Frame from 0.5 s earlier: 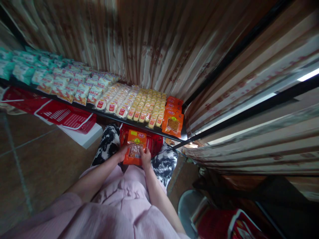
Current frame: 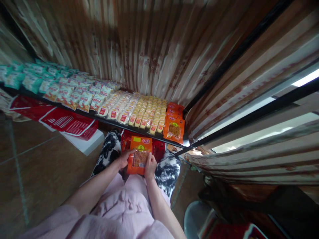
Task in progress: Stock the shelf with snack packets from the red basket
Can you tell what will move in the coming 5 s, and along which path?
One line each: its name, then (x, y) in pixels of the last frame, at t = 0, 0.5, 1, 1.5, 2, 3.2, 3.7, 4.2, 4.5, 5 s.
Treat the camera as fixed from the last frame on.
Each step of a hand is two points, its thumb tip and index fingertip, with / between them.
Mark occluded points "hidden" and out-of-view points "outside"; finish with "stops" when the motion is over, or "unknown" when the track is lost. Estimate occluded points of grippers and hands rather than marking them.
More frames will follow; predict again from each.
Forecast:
orange snack packet: (140, 156) (141, 153) (142, 149) (146, 147) (153, 159) (167, 149) (173, 142) (177, 134) (176, 132) (176, 131)
left hand: (136, 149)/(137, 150) (139, 147)/(143, 148) (140, 144)/(145, 144) (142, 147)/(148, 147) (148, 156)/(149, 154) (162, 148)/(162, 146) unknown
right hand: (150, 153)/(146, 158) (152, 150)/(147, 156) (149, 152)/(147, 149) (144, 157)/(149, 149) (156, 160)/(152, 159) (175, 157)/(178, 152) (182, 149)/(180, 144) (183, 140)/(180, 135) (181, 138)/(179, 135) (180, 137)/(180, 134)

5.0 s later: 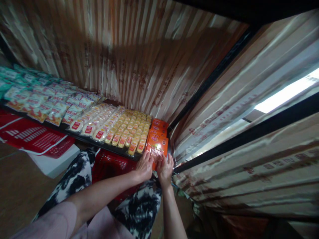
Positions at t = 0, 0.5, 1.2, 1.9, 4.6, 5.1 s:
left hand: (151, 168)/(153, 158) (150, 167)/(153, 159) (152, 168)/(154, 156) (152, 168)/(154, 155) (101, 178)/(102, 177) (103, 178)/(104, 175)
right hand: (161, 160)/(161, 155) (154, 154)/(157, 149) (154, 152)/(159, 147) (154, 150)/(159, 145) (113, 188)/(109, 188) (109, 193)/(104, 196)

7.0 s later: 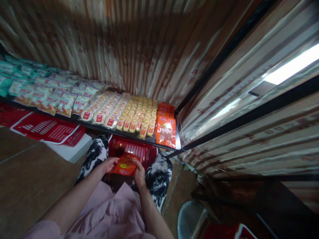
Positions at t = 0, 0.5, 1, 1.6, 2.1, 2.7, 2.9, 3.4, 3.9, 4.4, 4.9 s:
orange snack packet: (125, 164) (124, 163) (130, 157) (130, 158) (131, 157) (129, 154) (128, 155) (126, 156) (127, 158) (128, 155) (126, 155)
left hand: (118, 165)/(123, 159) (120, 160)/(123, 158) (122, 159)/(122, 158) (123, 155)/(121, 160) (124, 150)/(120, 158) (123, 147)/(123, 152) (121, 147)/(122, 151) (119, 148)/(120, 151) (122, 150)/(122, 151) (127, 152)/(125, 158) (127, 153)/(126, 159)

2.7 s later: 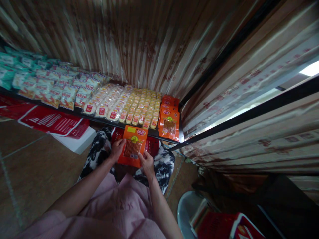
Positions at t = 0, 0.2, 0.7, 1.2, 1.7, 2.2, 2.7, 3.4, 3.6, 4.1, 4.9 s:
orange snack packet: (133, 147) (131, 147) (130, 148) (130, 150) (131, 147) (129, 147) (134, 149) (138, 150) (138, 151) (143, 150) (153, 151)
left hand: (126, 140)/(126, 144) (124, 139)/(126, 143) (122, 141)/(123, 143) (125, 142)/(125, 143) (130, 144)/(129, 150) (130, 145)/(129, 151) (133, 148)/(133, 151) (132, 149)/(130, 146) (131, 149)/(129, 148) (136, 148)/(135, 147) (147, 147)/(146, 147)
right hand: (139, 152)/(141, 157) (138, 153)/(140, 159) (138, 153)/(138, 158) (137, 154)/(138, 150) (135, 154)/(134, 148) (125, 164)/(128, 149) (134, 160)/(134, 149) (140, 159)/(139, 152) (142, 158)/(140, 154) unknown

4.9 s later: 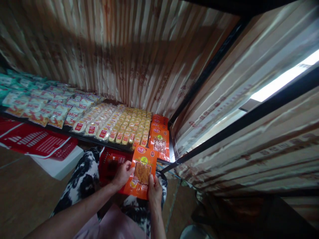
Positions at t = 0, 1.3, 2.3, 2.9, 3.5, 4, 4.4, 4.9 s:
orange snack packet: (142, 173) (156, 161) (158, 154) (159, 149) (160, 146) (159, 143) stops
left hand: (135, 168)/(134, 168) (147, 159)/(149, 155) (150, 156)/(152, 148) (152, 154)/(154, 152) (152, 154)/(154, 151) (154, 159)/(157, 152) (158, 162)/(157, 151) (158, 161)/(157, 150)
right hand: (151, 175)/(147, 177) (166, 168)/(167, 163) (166, 160)/(164, 155) (166, 156)/(165, 150) (166, 154)/(166, 149) (162, 148)/(162, 142) (156, 146)/(159, 140) (156, 144)/(159, 139)

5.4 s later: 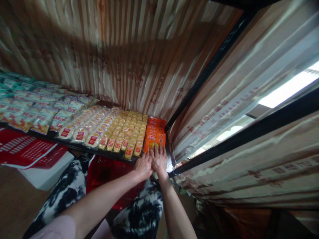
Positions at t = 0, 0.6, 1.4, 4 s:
left hand: (153, 170)/(152, 156) (153, 170)/(152, 154) (153, 170)/(152, 155) (106, 191)/(108, 193)
right hand: (152, 151)/(156, 145) (152, 151)/(156, 144) (152, 150)/(156, 144) (105, 203)/(103, 197)

